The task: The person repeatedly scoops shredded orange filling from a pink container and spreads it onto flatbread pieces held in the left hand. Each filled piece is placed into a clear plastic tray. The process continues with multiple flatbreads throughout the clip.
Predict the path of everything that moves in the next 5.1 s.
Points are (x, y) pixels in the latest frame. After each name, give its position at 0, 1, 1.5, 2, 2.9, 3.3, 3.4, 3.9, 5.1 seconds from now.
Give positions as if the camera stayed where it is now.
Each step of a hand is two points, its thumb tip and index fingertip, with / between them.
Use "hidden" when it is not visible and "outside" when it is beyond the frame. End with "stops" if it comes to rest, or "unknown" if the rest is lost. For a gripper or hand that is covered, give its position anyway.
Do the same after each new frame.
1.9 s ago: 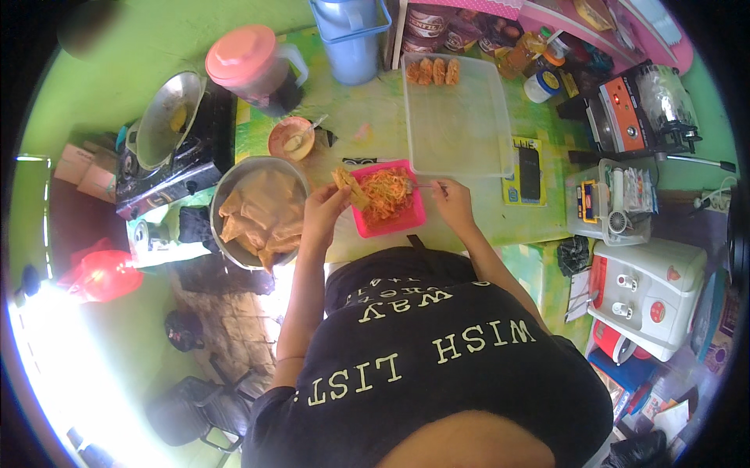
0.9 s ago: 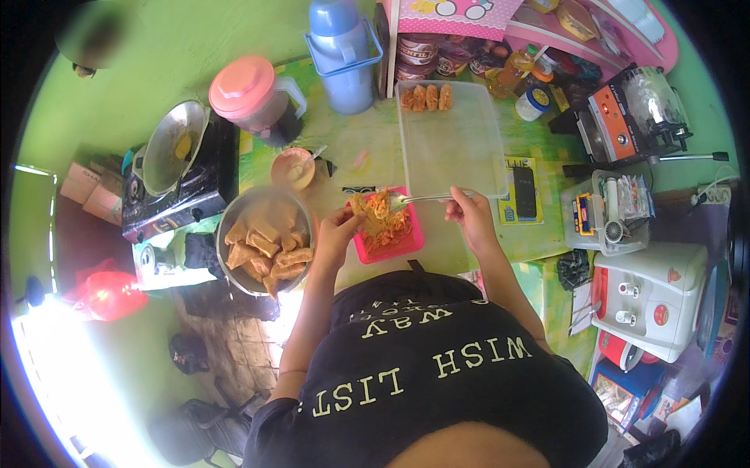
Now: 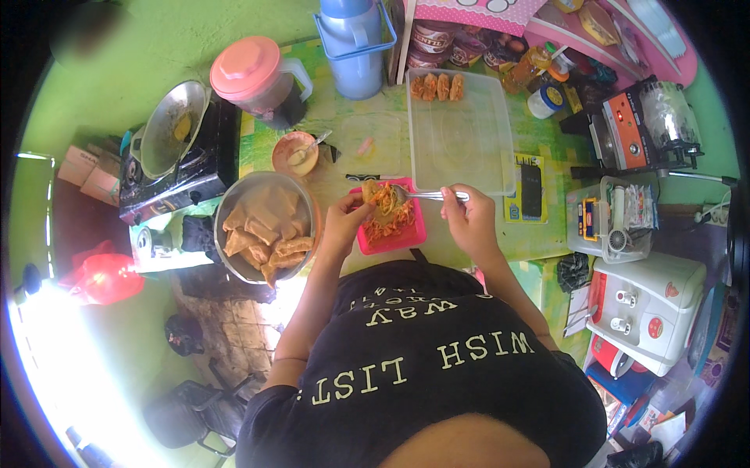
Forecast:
long metal spoon: (427, 195) (417, 187) (422, 185) (432, 174) (422, 192) (415, 201) (412, 205) (406, 206) (407, 199)
left hand: (372, 205)/(373, 197) (374, 196)/(378, 192) (373, 198)/(377, 191) (373, 193)/(377, 187) (376, 205)/(375, 197) (371, 203)/(372, 196) (368, 200)/(370, 193) (363, 192)/(365, 185) (372, 192)/(371, 185)
right hand: (444, 192)/(443, 199) (425, 187)/(429, 187) (441, 185)/(447, 188) (464, 175)/(460, 186) (449, 192)/(446, 203) (438, 211)/(437, 212) (430, 217)/(432, 215) (429, 230)/(429, 221) (428, 223)/(430, 215)

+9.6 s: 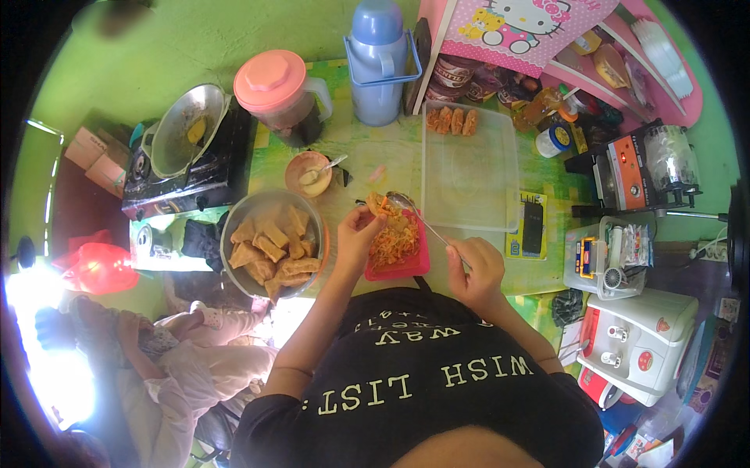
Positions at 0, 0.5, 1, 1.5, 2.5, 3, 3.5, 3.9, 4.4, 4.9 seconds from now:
fried flatbread piece: (379, 205) (381, 206) (382, 208) (378, 211) (379, 211) (376, 208) (376, 209) (375, 210) (362, 220) (351, 230)
long metal spoon: (427, 226) (419, 227) (412, 232) (422, 226) (416, 235) (415, 237) (417, 240) (414, 242) (458, 214) (430, 240)
left hand: (382, 218)/(380, 209) (386, 219)/(383, 209) (383, 220)/(381, 211) (383, 222)/(380, 212) (381, 222)/(380, 214) (380, 219)/(380, 213) (380, 220)/(379, 213) (376, 221)/(376, 214) (356, 226)/(356, 221) (347, 235)/(347, 229)
right hand: (449, 249)/(450, 243) (439, 246)/(441, 240) (428, 257)/(428, 240) (448, 247)/(446, 238) (436, 253)/(437, 246) (433, 259)/(434, 250) (438, 258)/(438, 250) (429, 259)/(431, 252) (481, 232)/(475, 233) (442, 240)/(443, 243)

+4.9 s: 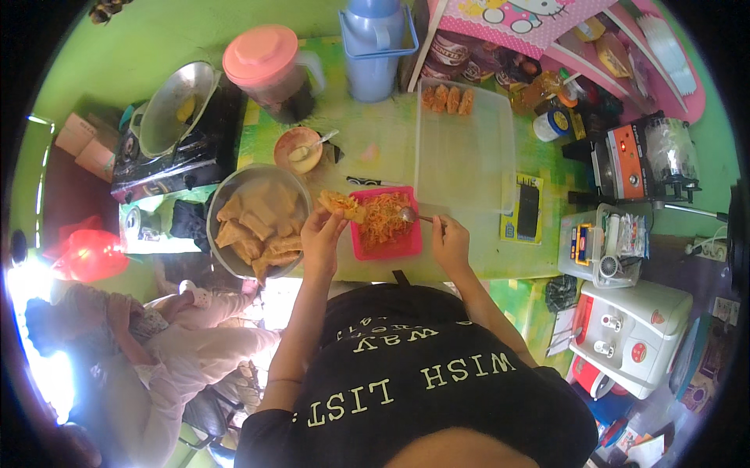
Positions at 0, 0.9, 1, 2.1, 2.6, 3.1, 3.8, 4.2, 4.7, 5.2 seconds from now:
fried flatbread piece: (341, 206) (346, 218) (347, 220) (337, 218) (343, 207) (339, 203) (356, 197) (348, 201) (335, 195) (327, 200)
long metal spoon: (423, 219) (420, 220) (419, 219) (406, 214) (402, 217) (392, 213) (408, 206) (406, 210) (391, 212) (385, 210)
left hand: (336, 212)/(336, 206) (341, 223)/(340, 217) (342, 225)/(341, 218) (330, 224)/(330, 219) (338, 213)/(338, 207) (332, 209)/(333, 205) (349, 202)/(350, 197) (342, 204)/(342, 199) (330, 200)/(330, 198) (322, 205)/(322, 202)
right hand: (436, 219)/(436, 222) (432, 221)/(431, 228) (434, 220)/(431, 227) (427, 208)/(422, 222) (414, 214)/(413, 213) (410, 206)/(407, 220) (423, 207)/(422, 211) (417, 214)/(416, 218) (397, 215)/(399, 215) (394, 206)/(393, 214)

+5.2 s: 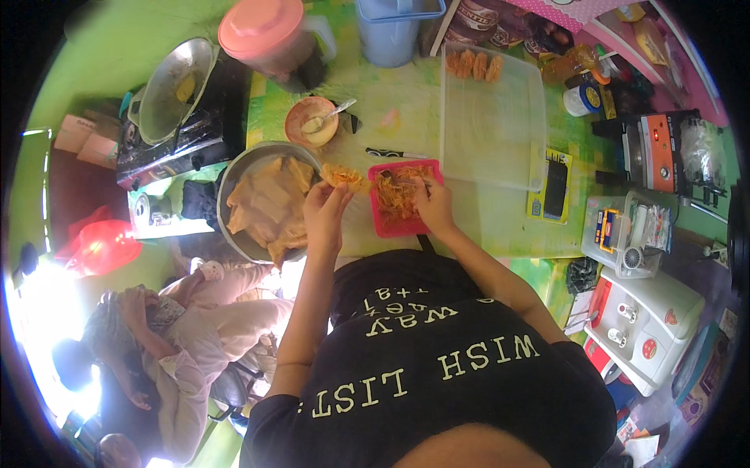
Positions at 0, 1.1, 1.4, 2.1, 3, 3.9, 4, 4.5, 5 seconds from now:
fried flatbread piece: (345, 178) (364, 178) (358, 183) (364, 179) (371, 182) (363, 185) stops
long metal spoon: (408, 184) (440, 189) (436, 187) (443, 190) (445, 185) (436, 206) (443, 207) (446, 204) (439, 195)
left hand: (340, 184)/(339, 180) (357, 183)/(358, 177) (353, 189)/(354, 186) (359, 183)/(360, 180) (365, 185)/(365, 177) (359, 191)/(358, 184) stops
right hand: (417, 180)/(416, 188) (461, 183)/(459, 198) (451, 186)/(449, 194) (464, 185)/(460, 200) (463, 180)/(460, 190) (447, 205)/(449, 204) (454, 202)/(454, 201) (464, 196)/(461, 211) (459, 191)/(454, 203)

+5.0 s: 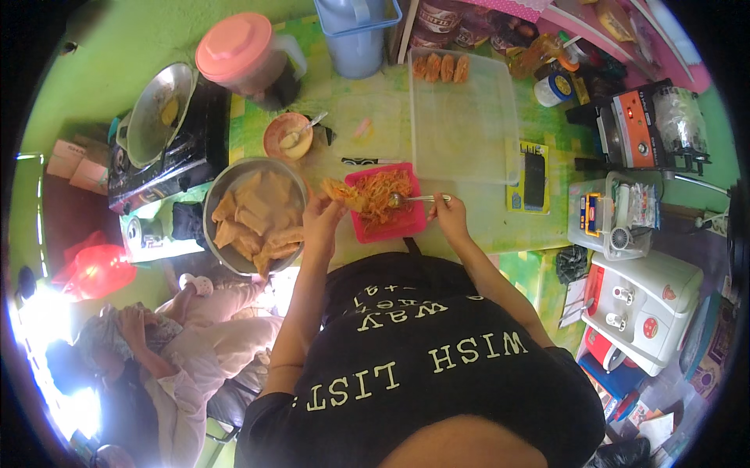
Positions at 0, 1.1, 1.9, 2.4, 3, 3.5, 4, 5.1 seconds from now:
fried flatbread piece: (342, 193) (348, 198) (350, 195) (352, 194) (360, 190) (358, 174) stops
long metal spoon: (417, 199) (424, 190) (424, 188) (425, 187) (419, 189) (384, 204) (394, 199) (406, 198)
left hand: (339, 199)/(339, 195) (341, 203)/(342, 196) (342, 198)/(343, 191) (345, 198)/(346, 191) (356, 198)/(357, 190) (359, 187)/(361, 180) (359, 181)/(364, 178) (365, 184)/(365, 174)
right hand: (436, 193)/(432, 205) (446, 186)/(443, 201) (444, 184)/(441, 197) (446, 182)/(444, 196) (447, 190)/(442, 196) (409, 233)/(408, 217) (416, 230)/(415, 212) (434, 229)/(432, 214)

